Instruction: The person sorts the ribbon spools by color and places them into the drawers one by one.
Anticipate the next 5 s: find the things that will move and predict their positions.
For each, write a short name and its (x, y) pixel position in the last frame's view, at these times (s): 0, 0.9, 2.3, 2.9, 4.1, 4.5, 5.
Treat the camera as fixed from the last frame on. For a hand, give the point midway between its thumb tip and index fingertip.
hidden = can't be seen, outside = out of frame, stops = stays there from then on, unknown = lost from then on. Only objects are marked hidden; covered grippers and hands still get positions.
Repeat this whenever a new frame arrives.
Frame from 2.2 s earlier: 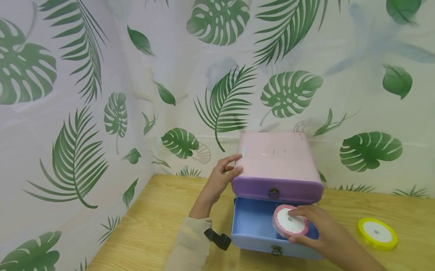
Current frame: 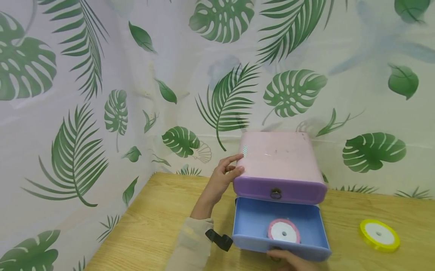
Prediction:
blue plastic drawer: (280, 230) (279, 218) (276, 210) stops
right hand: (275, 254) (274, 222) (276, 217) (279, 226) (276, 225) (274, 223) (270, 221)

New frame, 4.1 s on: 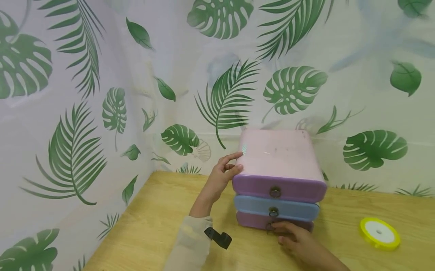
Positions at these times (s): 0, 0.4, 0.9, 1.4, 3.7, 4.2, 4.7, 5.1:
purple plastic drawer: (274, 222) (274, 221) (274, 222) (274, 222) hidden (276, 243) stops

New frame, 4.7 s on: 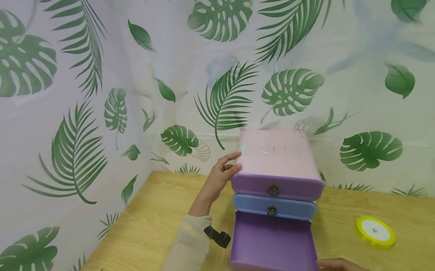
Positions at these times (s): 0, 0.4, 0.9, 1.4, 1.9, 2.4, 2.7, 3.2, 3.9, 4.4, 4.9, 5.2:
yellow ribbon spool: (376, 232) (376, 232) (376, 232) (375, 231) (374, 231) (372, 232) (370, 232) (364, 242) hidden hidden hidden (277, 253)
right hand: (324, 254) (346, 232) (366, 213) (370, 220) (366, 221) (364, 221) (362, 223) (357, 227) unknown

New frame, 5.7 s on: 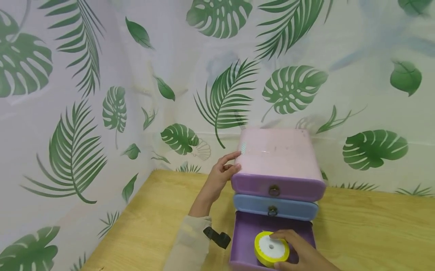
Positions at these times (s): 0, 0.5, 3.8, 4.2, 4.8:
yellow ribbon spool: (271, 248) (269, 255) (266, 236) (266, 236) hidden
purple plastic drawer: (274, 242) (274, 242) hidden hidden (274, 225)

